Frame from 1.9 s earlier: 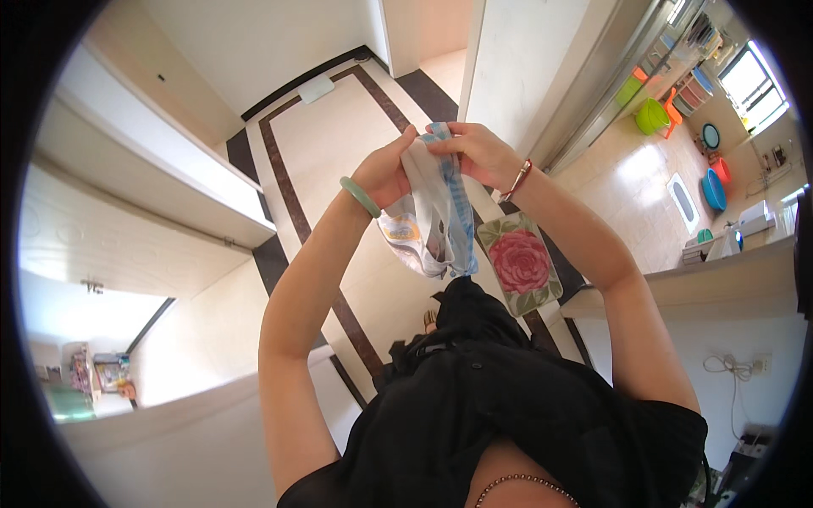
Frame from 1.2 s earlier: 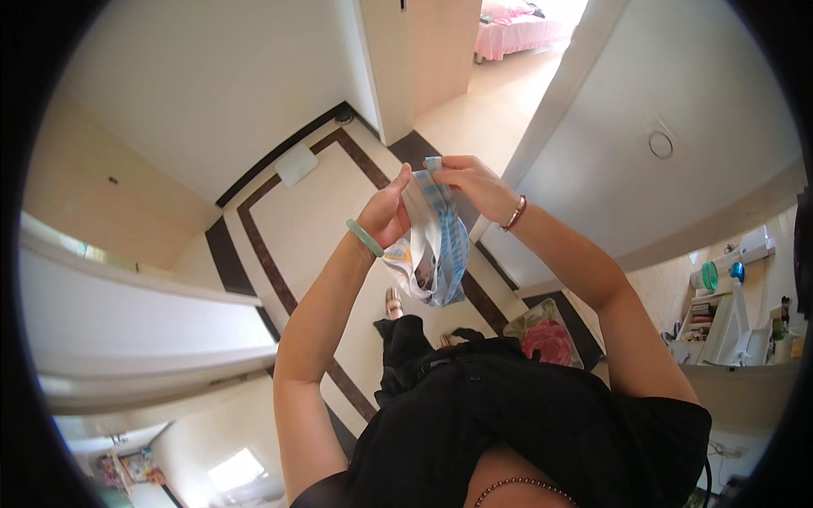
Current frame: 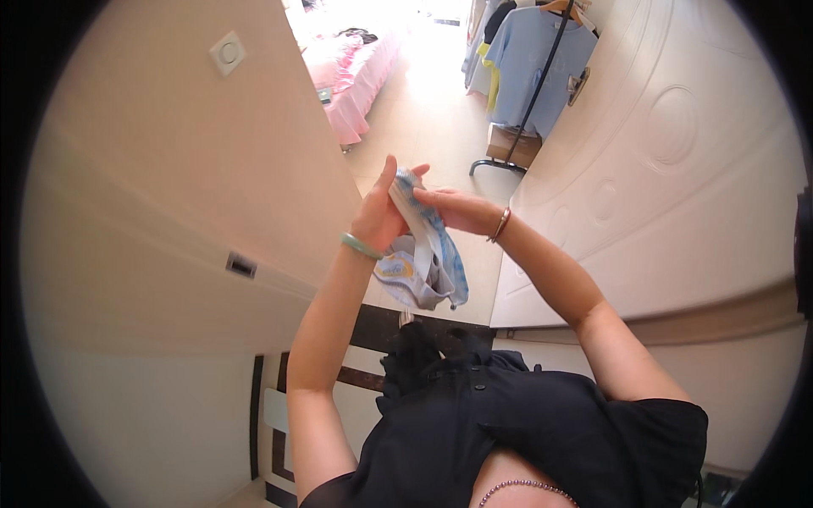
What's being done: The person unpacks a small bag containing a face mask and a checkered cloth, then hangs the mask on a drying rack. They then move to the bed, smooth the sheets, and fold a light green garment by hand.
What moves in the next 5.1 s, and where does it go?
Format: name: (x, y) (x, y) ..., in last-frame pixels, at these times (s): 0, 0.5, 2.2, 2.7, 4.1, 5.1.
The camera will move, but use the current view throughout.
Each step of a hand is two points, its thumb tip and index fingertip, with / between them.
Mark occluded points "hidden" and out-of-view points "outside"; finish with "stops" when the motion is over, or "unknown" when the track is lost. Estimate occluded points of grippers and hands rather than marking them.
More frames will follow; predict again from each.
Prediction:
white printed and blue checkered tote bags: (423, 257) (423, 95) outside outside outside outside
left hand: (385, 158)/(427, 170) (415, 53)/(428, 68) outside outside outside outside
right hand: (419, 185)/(401, 208) (430, 57)/(421, 67) outside outside outside outside

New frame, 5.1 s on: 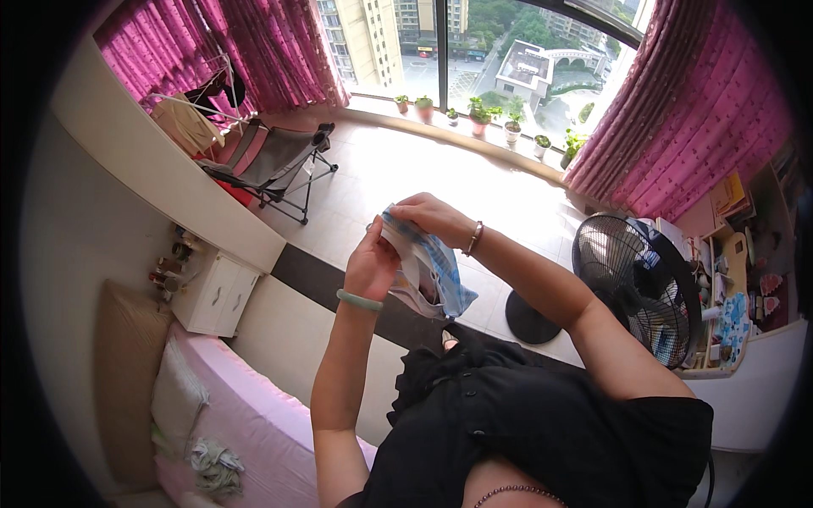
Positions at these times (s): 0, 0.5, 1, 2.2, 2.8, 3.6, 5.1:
white printed and blue checkered tote bags: (427, 274) (369, 164) (325, 106) (303, 21) (300, 14) stops
pink clover-patterned curtain: (273, 53) (273, 53) (273, 53) (273, 53) (273, 53) outside outside
left hand: (372, 220)/(395, 214) (342, 119)/(359, 116) (319, 67)/(331, 65) (297, 1)/(295, 0) outside outside outside
right hand: (391, 211)/(387, 225) (350, 109)/(350, 124) (322, 61)/(321, 71) outside outside outside outside

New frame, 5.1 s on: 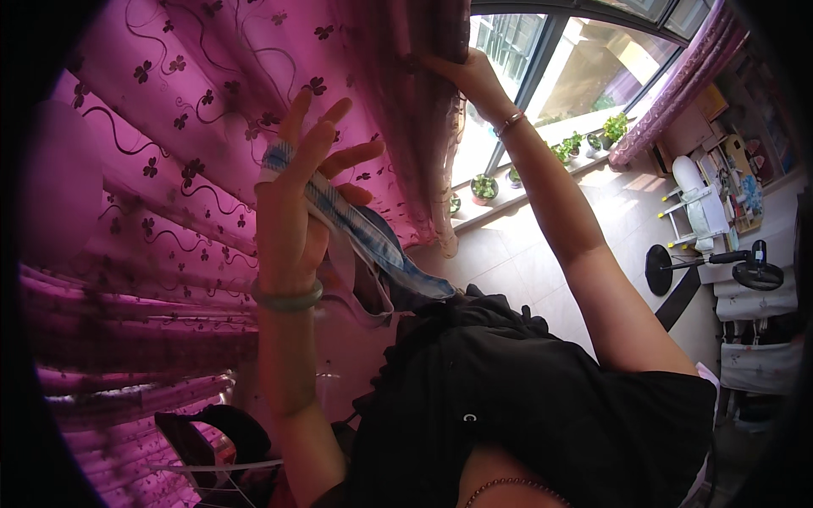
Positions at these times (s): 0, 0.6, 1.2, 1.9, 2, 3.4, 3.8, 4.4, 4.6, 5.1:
white printed and blue checkered tote bags: (366, 254) (382, 258) (342, 255) (229, 332) (217, 340) hidden (141, 457) outside outside outside
pink clover-patterned curtain: (254, 127) (239, 164) (188, 284) stops
left hand: (323, 127)/(311, 98) (280, 169)/(299, 139) (193, 222)/(224, 205) (106, 386)/(111, 359) (102, 391)/(107, 365) (146, 459)/(147, 470) (139, 505)/(147, 507) outside outside unknown
right hand: (427, 57)/(430, 56) (458, 97)/(474, 83) (216, 226)/(224, 252) (89, 348)/(100, 362) (76, 351)/(88, 366) unknown

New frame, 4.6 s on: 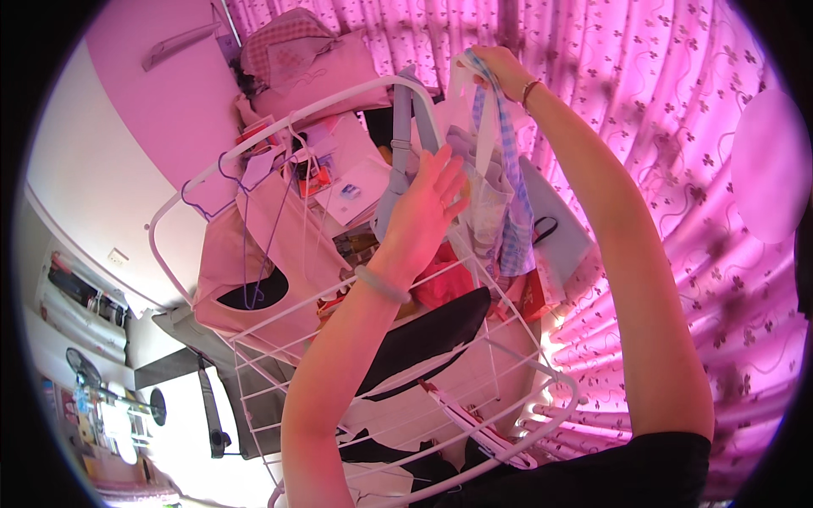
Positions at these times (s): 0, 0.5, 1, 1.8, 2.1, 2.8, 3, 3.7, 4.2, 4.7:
white printed and blue checkered tote bags: (490, 197) (444, 186) (475, 207) (479, 164) (479, 164) (479, 164) hidden hidden hidden hidden
white wire drying rack: (362, 311) (362, 311) (362, 311) (378, 359) (360, 359) (298, 373) stops
left hand: (426, 155)/(448, 154) (391, 114)/(416, 116) (359, 171)/(392, 169) (219, 420)/(252, 406) (226, 442)/(252, 432) (168, 466)/(182, 458) (152, 473)/(159, 462) (133, 452)/(136, 441) (129, 418)/(133, 410) (112, 387)/(116, 380)
right hand: (472, 47)/(465, 63) (391, 62)/(399, 68) (396, 87)/(396, 75) outside/(324, 494) (364, 499)/(336, 490) (183, 490)/(188, 481) (168, 489)/(174, 488) (139, 424)/(142, 431) (138, 404)/(138, 412) (121, 379)/(124, 387)

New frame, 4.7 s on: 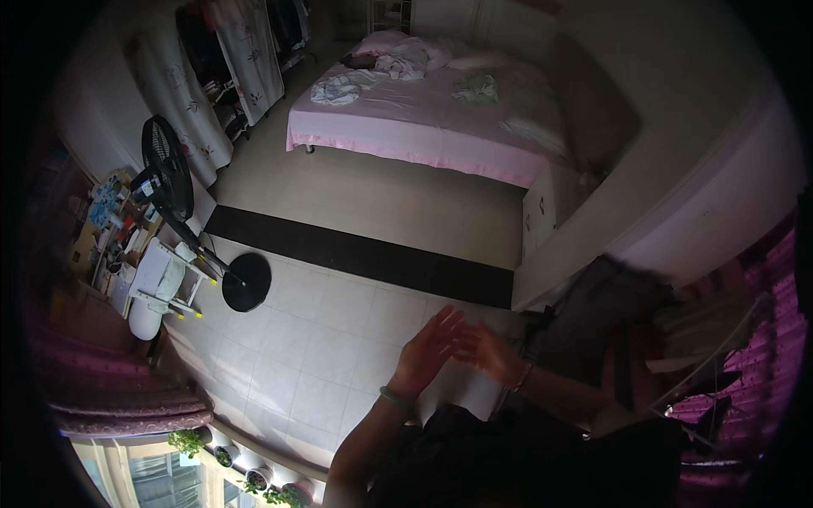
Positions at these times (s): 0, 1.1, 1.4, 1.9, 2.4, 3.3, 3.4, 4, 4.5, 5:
cream floral pillow: (531, 112) (531, 112) (531, 112) (531, 112) (531, 112) (527, 99) (529, 94) (522, 141) (526, 133) (485, 101)
left hand: (432, 322)/(450, 308) (421, 123)/(430, 127) (422, 92)/(430, 98) (428, 81)/(434, 86) (447, 92)/(449, 100) (502, 93)/(506, 104) (509, 89)/(514, 100) (499, 105)/(493, 109) (510, 91)/(506, 99) (512, 93)/(514, 91)
right hand: (484, 317)/(456, 327) (438, 126)/(430, 128) (439, 97)/(432, 98) (440, 84)/(436, 87) (474, 99)/(470, 104) (539, 101)/(536, 102) (542, 95)/(539, 95) (536, 149)/(544, 151) (532, 133)/(532, 139) (516, 126)/(518, 124)

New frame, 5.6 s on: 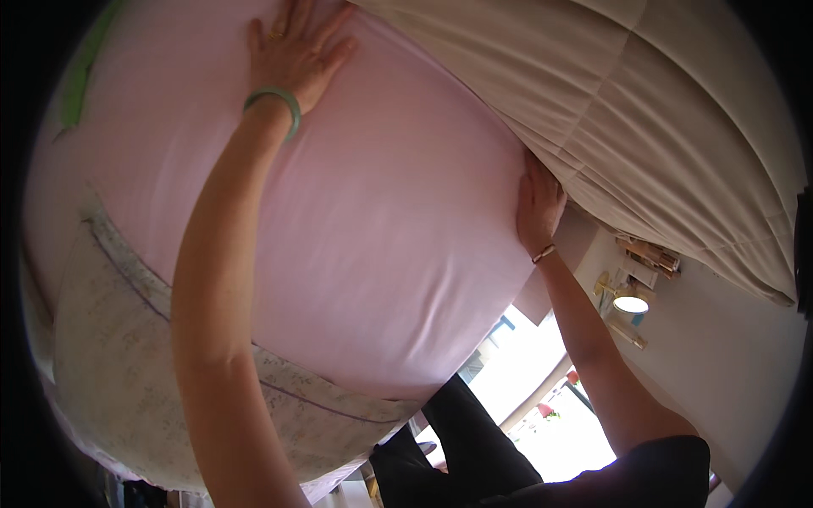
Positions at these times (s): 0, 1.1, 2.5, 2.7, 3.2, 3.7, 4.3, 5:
cream floral pillow: (165, 381) (165, 381) (165, 381) (165, 381) (165, 381) (165, 381) (201, 441) (287, 209)
left hand: (348, 43)/(345, 7) (364, 37)/(366, 16) (452, 388)/(466, 370) (401, 310)/(405, 281) (424, 374)/(434, 354) (429, 439)/(425, 424) (227, 489)/(216, 472) (402, 366)/(388, 346)
right hand: (522, 176)/(528, 151) (546, 183)/(533, 181) (303, 239)/(296, 187) (487, 194)/(505, 163) (355, 305)/(353, 263) (431, 287)/(443, 262) (216, 468)/(218, 423) (470, 217)/(482, 171)

